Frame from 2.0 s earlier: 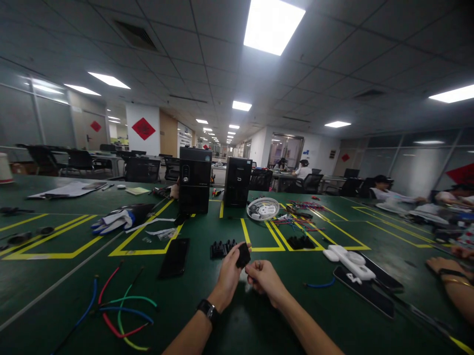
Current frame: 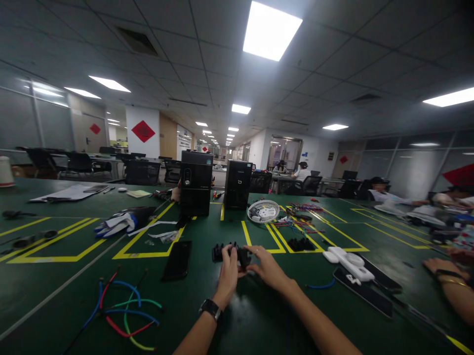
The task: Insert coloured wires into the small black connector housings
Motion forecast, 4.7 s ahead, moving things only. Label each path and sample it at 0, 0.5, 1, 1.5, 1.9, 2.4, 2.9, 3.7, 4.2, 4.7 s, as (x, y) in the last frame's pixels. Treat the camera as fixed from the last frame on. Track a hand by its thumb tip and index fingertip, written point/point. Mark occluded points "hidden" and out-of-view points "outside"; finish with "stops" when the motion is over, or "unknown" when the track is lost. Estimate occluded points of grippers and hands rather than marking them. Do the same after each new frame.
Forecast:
black connector housing: (243, 257) (262, 242) (243, 245) (244, 249) (244, 249) (244, 249) (244, 249) (244, 249) (244, 249) (248, 248)
black connector housing: (295, 245) (295, 245) (295, 245) (289, 244) (253, 272) (232, 262) (232, 259) (243, 265) (215, 253) (227, 260)
short blue wire: (321, 286) (321, 286) (321, 286) (321, 286) (321, 286) hidden hidden hidden hidden (124, 285)
left hand: (234, 249)/(234, 247) (241, 257)/(241, 251) (220, 258)/(219, 247) (247, 260)/(246, 248) (247, 257)/(247, 259) (227, 252)/(230, 249) (228, 247)/(230, 247) (241, 251)/(245, 253) (211, 243)/(219, 243) (227, 252)/(235, 250)
right hand: (249, 265)/(243, 247) (263, 249)/(260, 238) (245, 252)/(239, 237) (286, 249)/(286, 242) (278, 267)/(273, 252) (271, 267)/(268, 271) (240, 264)/(241, 272) (238, 272)/(242, 281) unknown

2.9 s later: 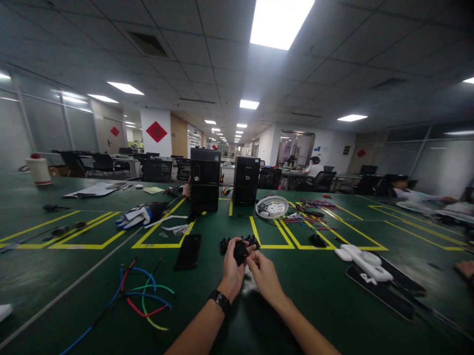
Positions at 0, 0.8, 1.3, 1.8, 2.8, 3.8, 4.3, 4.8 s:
black connector housing: (252, 242) (252, 242) (252, 242) (257, 242) (265, 243) (277, 241) (283, 240) (283, 240)
black connector housing: (224, 246) (224, 246) (224, 246) (224, 246) (241, 244) (259, 242) stops
black connector housing: (240, 243) (240, 243) (240, 243) (245, 243) (253, 244) (266, 242) (272, 241) (272, 241)
black connector housing: (240, 252) (250, 258) (225, 245) (236, 252) (277, 241) (297, 240) stops
red wire: (126, 298) (126, 298) (126, 298) (126, 298) (126, 298) (126, 298) (157, 294) (180, 291)
long blue wire: (100, 317) (100, 317) (100, 317) (100, 317) (100, 317) (81, 334) outside (257, 338)
short blue wire: (148, 295) (148, 295) (148, 295) (148, 295) (148, 295) (148, 295) (141, 268) (178, 299)
short blue wire: hidden hidden hidden (143, 272) (143, 272) (143, 272) (158, 290) (177, 313)
left hand: (237, 241)/(239, 241) (249, 245)/(253, 248) (220, 237)/(227, 237) (236, 245)/(244, 244) (236, 251)/(235, 236) (91, 297)/(116, 278) (109, 306)/(122, 303) (99, 288)/(112, 278)

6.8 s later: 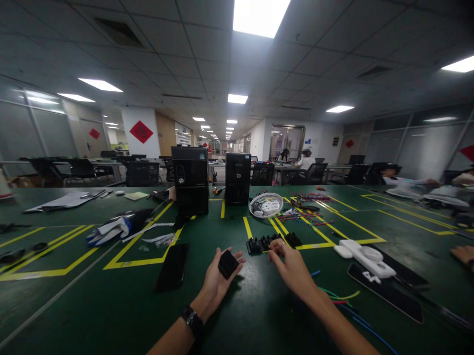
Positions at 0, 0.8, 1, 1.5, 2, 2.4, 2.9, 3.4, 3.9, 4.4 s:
black connector housing: (227, 263) (236, 267) (235, 267) (240, 268) (242, 271) (228, 260) (190, 251) (229, 248) (273, 285) (306, 237)
red wire: (340, 299) (313, 303) (313, 304) (315, 304) (322, 312) (298, 306) (286, 317) outside stops
left hand: (222, 248)/(230, 249) (230, 251)/(240, 249) (231, 253)/(241, 249) (239, 257)/(247, 254) (240, 260)/(243, 260) (219, 250)/(225, 250) (182, 246)/(186, 242) (219, 237)/(228, 233) (260, 265)/(268, 267) (222, 344)/(235, 319)
right hand: (270, 253)/(268, 253) (242, 275)/(247, 286) (242, 275)/(247, 285) (242, 281)/(249, 292) (242, 282)/(242, 296) (239, 278)/(239, 290) (243, 295)/(245, 303) (233, 256)/(225, 241) (286, 294)/(271, 268) (310, 241)/(302, 232)

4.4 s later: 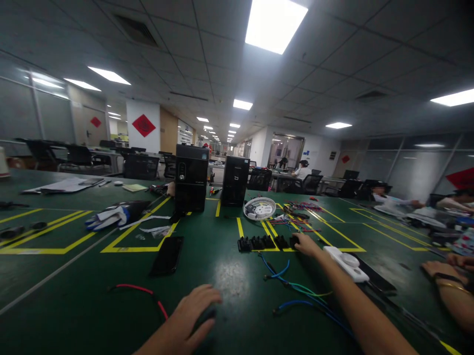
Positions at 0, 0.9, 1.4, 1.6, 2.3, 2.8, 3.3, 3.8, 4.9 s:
black connector housing: (244, 245) (250, 243) (219, 250) (215, 250) (220, 256) (216, 256) (222, 257) (212, 262) (222, 280)
short blue wire: (278, 274) (269, 264) (262, 253) (250, 291) (258, 285) (263, 281) hidden hidden (207, 251)
left hand: (209, 320)/(222, 301) (251, 247)/(248, 237) (227, 252)/(217, 242) (214, 243)/(213, 238) (223, 251)/(218, 245) (226, 260)/(219, 245) (227, 257)/(222, 240) (213, 246)/(220, 253) (224, 259)/(228, 265)
right hand: (296, 244)/(290, 235) (275, 261)/(271, 261) (253, 239)/(252, 240) (227, 254)/(226, 262) (232, 262)/(229, 264) (230, 266)/(225, 269) (230, 269)/(229, 279) (220, 273)/(220, 287) (188, 223)/(180, 230)

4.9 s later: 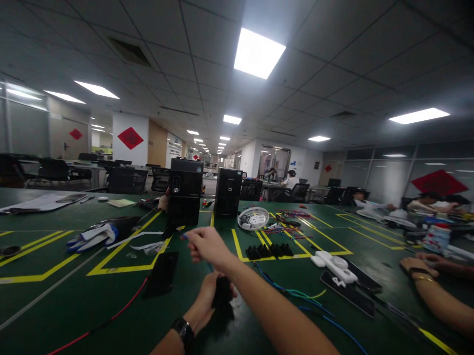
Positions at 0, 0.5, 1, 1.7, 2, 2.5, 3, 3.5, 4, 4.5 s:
black connector housing: (223, 292) (213, 285) (205, 275) (195, 265) stops
black connector housing: (253, 252) (253, 252) (253, 252) (224, 261) (214, 274) (214, 273) (213, 268) (218, 271) (220, 272) (227, 275)
short blue wire: (207, 262) (94, 330) stops
left hand: (224, 271)/(228, 276) (202, 260)/(210, 262) (220, 266)/(219, 254) (214, 260)/(216, 258) (212, 260)/(216, 263) (209, 260)/(216, 260) (208, 256)/(217, 255) (213, 258)/(221, 256) (220, 261)/(226, 259) (226, 265)/(231, 261)
right hand: (190, 235)/(181, 242) (213, 299)/(207, 270) unknown

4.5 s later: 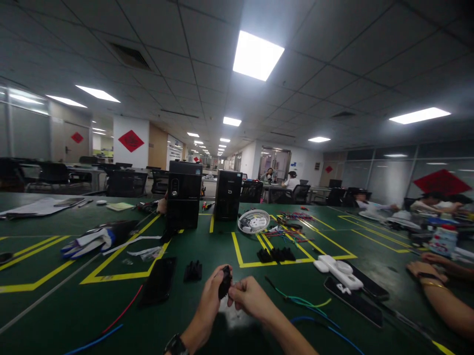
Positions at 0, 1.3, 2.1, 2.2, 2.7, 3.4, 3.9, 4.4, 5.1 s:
black connector housing: (264, 255) (264, 255) (264, 255) (264, 255) (259, 255) (241, 277) (221, 288) (211, 284) (216, 282)
black connector housing: (225, 282) (212, 286) (208, 266) stops
green wire: (296, 299) (296, 299) (296, 299) (296, 299) (296, 299) (296, 299) (296, 299) (290, 289) (266, 283)
left hand: (224, 272)/(229, 268) (211, 267)/(219, 267) (251, 316)/(256, 299) (251, 316)/(257, 299) (251, 309)/(257, 297) (222, 274)/(218, 269) (218, 273)/(219, 268) (210, 267)/(215, 265) (214, 269)/(221, 265)
right hand: (228, 290)/(230, 306) (195, 301)/(194, 268) (206, 275)/(205, 252) (204, 274)/(202, 251) (257, 259)/(254, 250) (238, 282)/(237, 264) (233, 276)/(233, 261) (247, 277)/(244, 276) (222, 283)/(227, 293)

